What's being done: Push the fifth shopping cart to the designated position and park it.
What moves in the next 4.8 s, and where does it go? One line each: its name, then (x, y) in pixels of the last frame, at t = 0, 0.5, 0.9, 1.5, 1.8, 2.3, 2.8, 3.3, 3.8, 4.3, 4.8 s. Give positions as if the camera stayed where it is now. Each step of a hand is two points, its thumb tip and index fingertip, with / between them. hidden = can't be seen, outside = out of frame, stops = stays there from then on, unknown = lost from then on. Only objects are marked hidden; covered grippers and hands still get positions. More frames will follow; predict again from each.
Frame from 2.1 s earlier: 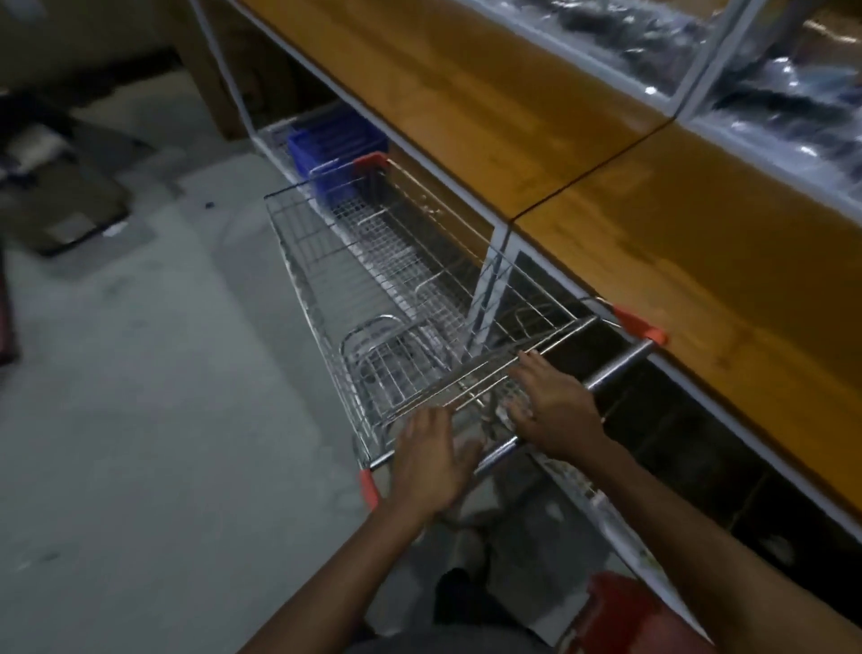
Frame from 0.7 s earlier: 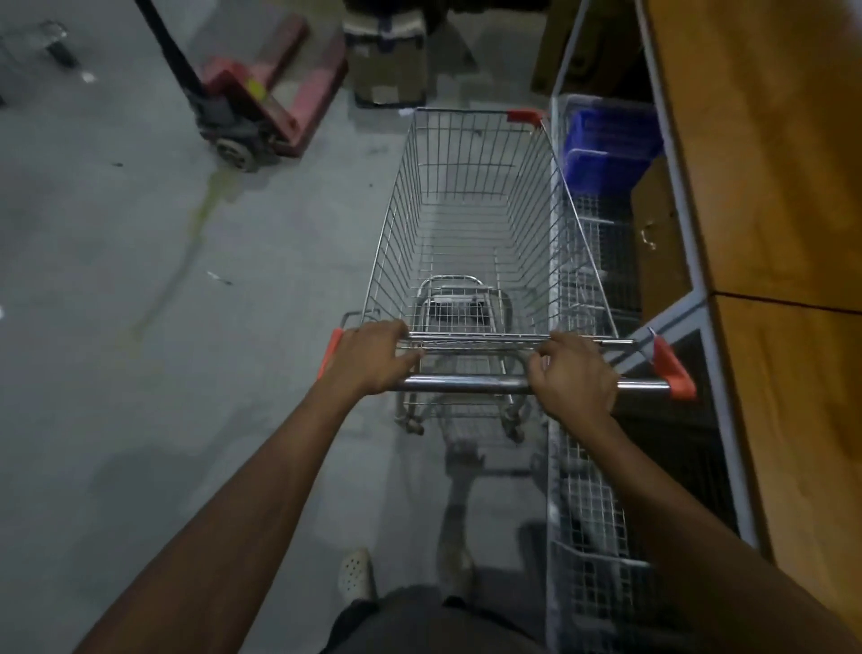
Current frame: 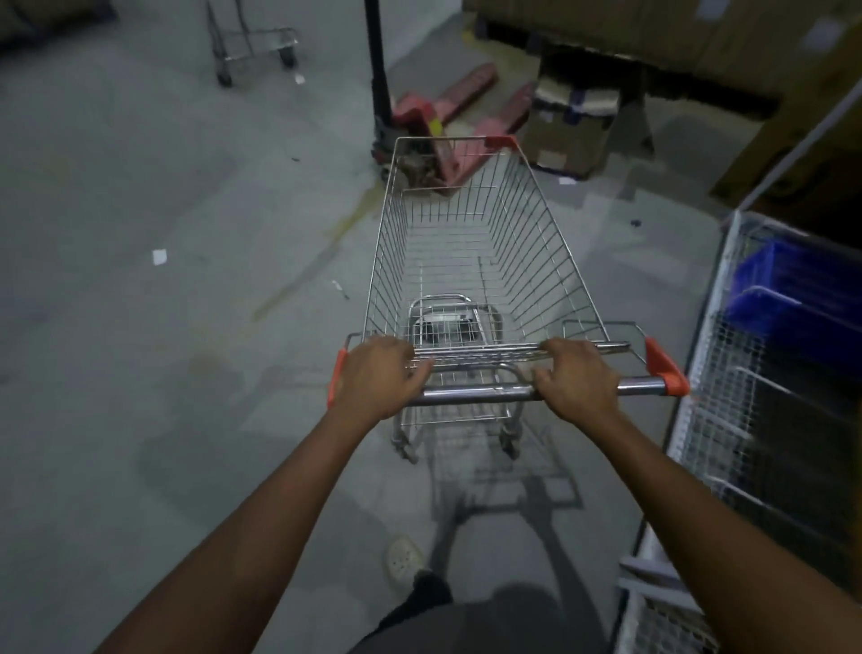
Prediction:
wire shopping cart with one red front corner: (465, 283) (389, 196) (362, 138) (261, 96) (194, 82) (99, 64) (7, 44) outside outside outside outside
left hand: (430, 360)/(406, 369) (363, 265)/(355, 289) (324, 208)/(317, 230) (240, 161)/(236, 177) (188, 143)/(187, 160) (110, 120)/(112, 133) (20, 98)/(29, 110) outside outside outside outside
right hand: (539, 364)/(545, 346) (467, 252)/(469, 241) (423, 188)/(420, 180) (328, 134)/(324, 132) (267, 114)/(264, 111) (185, 87)/(181, 87) (91, 67)/(86, 70) outside outside outside outside

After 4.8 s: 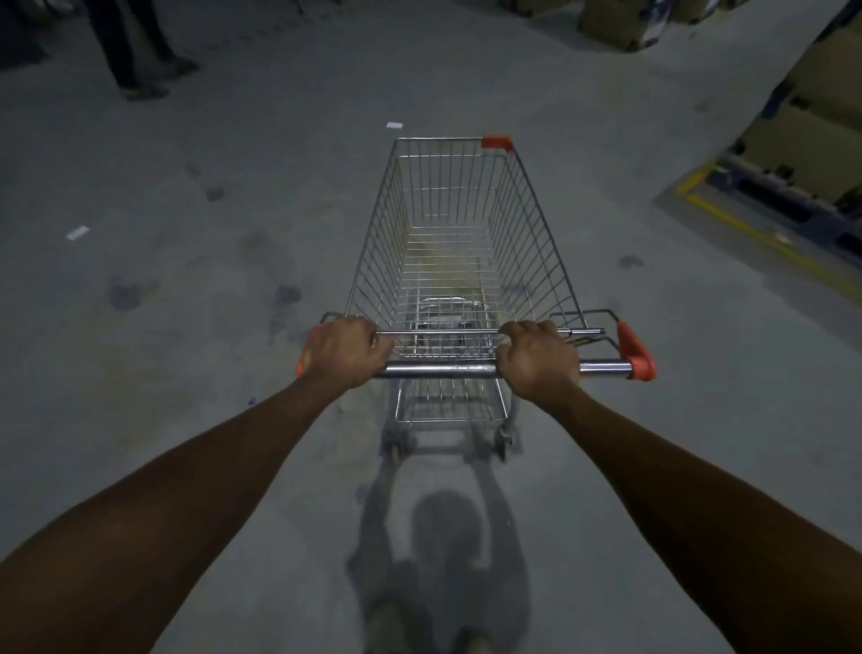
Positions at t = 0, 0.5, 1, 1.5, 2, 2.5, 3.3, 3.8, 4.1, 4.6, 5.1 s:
wire shopping cart with one red front corner: (455, 270) (416, 139) (405, 61) outside outside outside outside outside outside outside outside
left hand: (383, 336)/(362, 353) (379, 210)/(368, 221) (375, 126)/(367, 142) (376, 79)/(361, 79) (357, 44)/(344, 31) (342, 5)/outside outside outside outside outside outside
right hand: (503, 342)/(506, 325) (468, 214)/(474, 210) (447, 129)/(450, 129) (404, 64)/(413, 72) (374, 28)/(370, 21) outside outside outside outside outside outside

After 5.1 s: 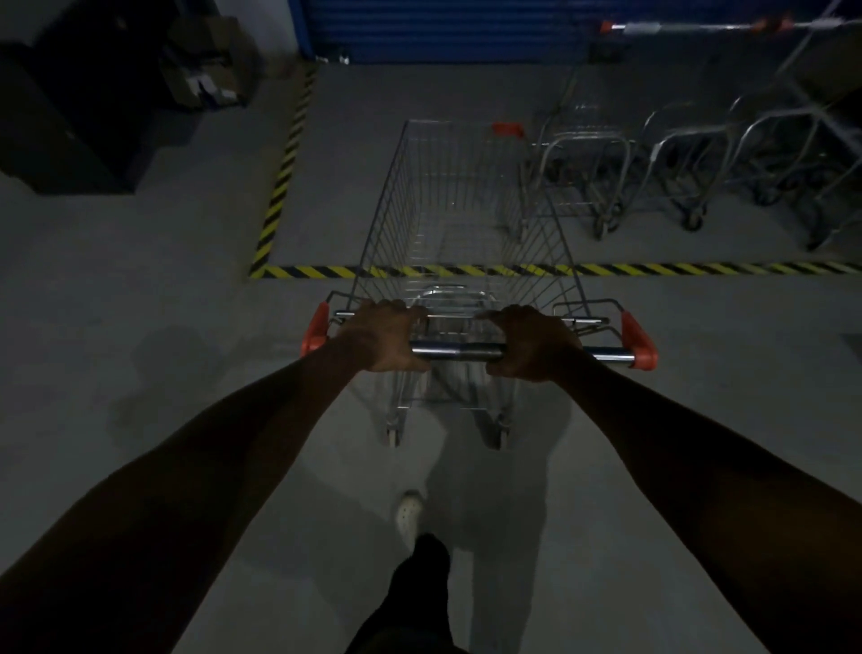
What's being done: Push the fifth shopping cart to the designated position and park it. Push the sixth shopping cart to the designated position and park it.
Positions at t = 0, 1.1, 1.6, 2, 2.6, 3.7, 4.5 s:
wire shopping cart with one red front corner: (458, 253) (461, 18) outside outside outside outside outside
left hand: (431, 365)/(425, 307) (437, 114)/(434, 90) (443, 67)/(442, 48) (448, 41)/(446, 32) (454, 35)/(454, 23) (519, 80)/(525, 64) (575, 220)/(584, 227)
right hand: (484, 371)/(483, 313) (469, 114)/(472, 89) (472, 66)/(477, 47) (471, 39)/(477, 28) (491, 33)/(499, 22) (522, 107)/(552, 104) (533, 248)/(552, 278)

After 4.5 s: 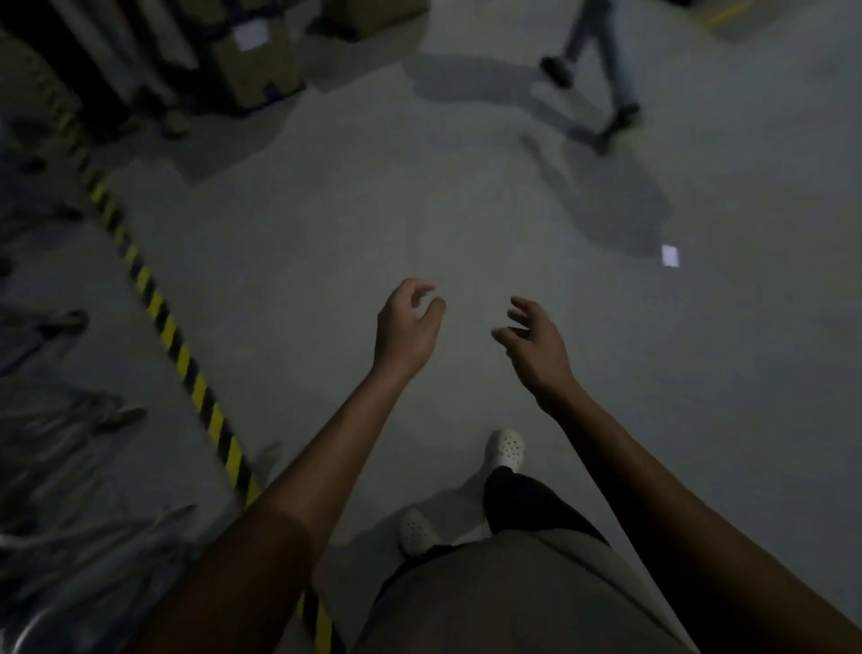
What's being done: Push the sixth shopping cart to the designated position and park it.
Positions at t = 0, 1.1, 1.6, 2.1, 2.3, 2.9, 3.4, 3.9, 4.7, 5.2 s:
left hand: (436, 300)/(434, 291) outside outside outside outside outside outside outside outside outside
right hand: (496, 328)/(513, 297) outside outside outside outside outside outside outside outside outside

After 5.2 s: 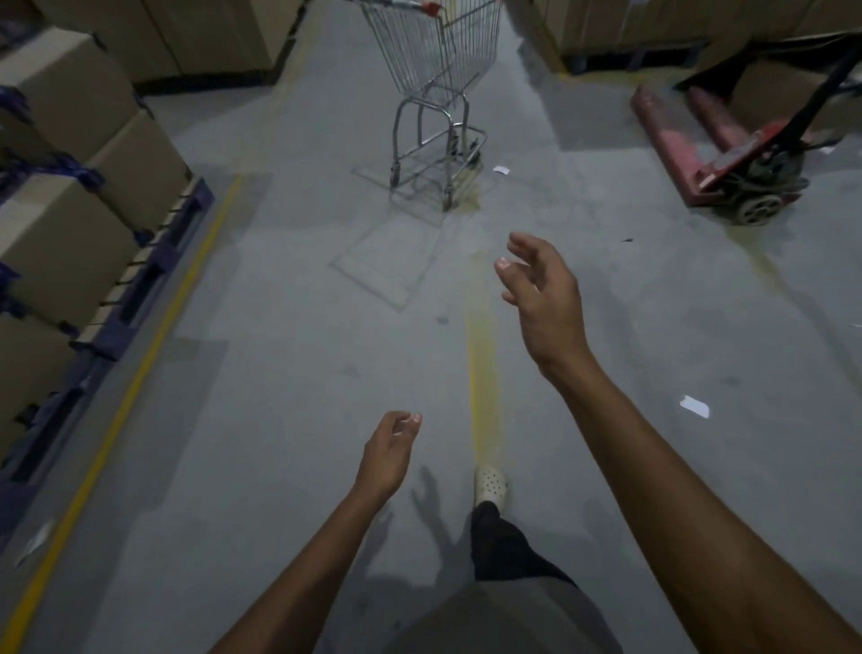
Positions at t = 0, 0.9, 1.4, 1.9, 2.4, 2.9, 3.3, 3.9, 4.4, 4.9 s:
wire shopping cart with two red front corners: (439, 81) (439, 81) (439, 81) (439, 81) (449, 89) (465, 86) (469, 86) (479, 100) (479, 110) (502, 123)
left hand: (418, 416)/(418, 420) (364, 68)/(366, 73) (352, 74)/(358, 88) outside outside outside/(389, 3) (371, 0)/(384, 8) (360, 8)/(380, 13) (350, 8)/(375, 15) (374, 14)/(399, 21)
right hand: (502, 261)/(510, 236) (422, 137)/(426, 144) outside outside (387, 9)/(403, 1) outside/(408, 7) (375, 2)/(402, 9) (362, 10)/(390, 19) (350, 11)/(379, 26) (369, 11)/(399, 31)

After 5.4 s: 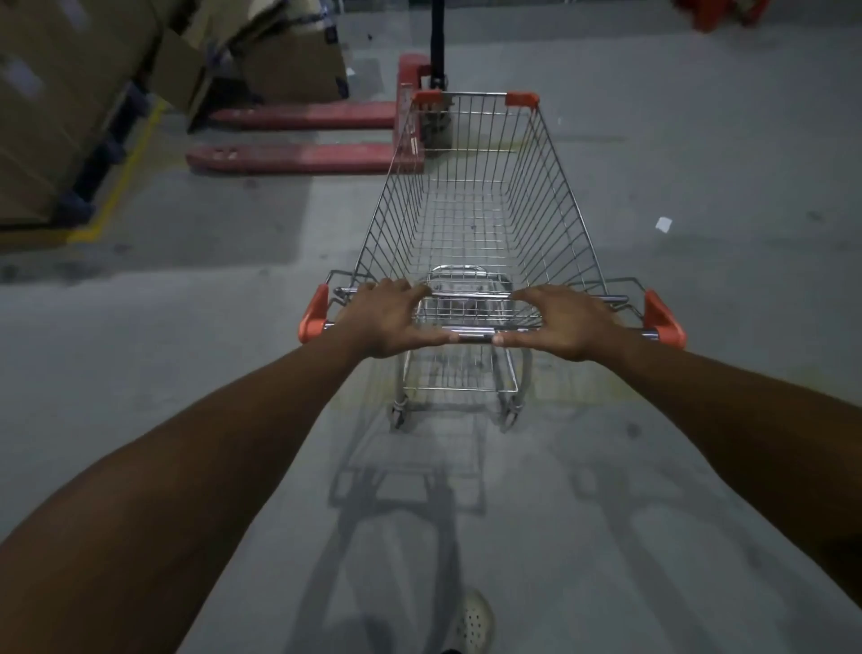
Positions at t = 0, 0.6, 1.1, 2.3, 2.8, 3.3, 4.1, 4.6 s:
wire shopping cart with two red front corners: (474, 236) (538, 182) (587, 148) (733, 81) (814, 64) outside outside outside
left hand: (452, 335)/(430, 289) (486, 208)/(480, 182) (535, 141)/(533, 127) (675, 29)/(683, 32) (761, 5)/(767, 8) outside outside outside
right hand: (493, 339)/(512, 293) (516, 211)/(546, 203) (561, 146)/(592, 147) (693, 21)/(718, 47) outside/(808, 29) outside outside outside

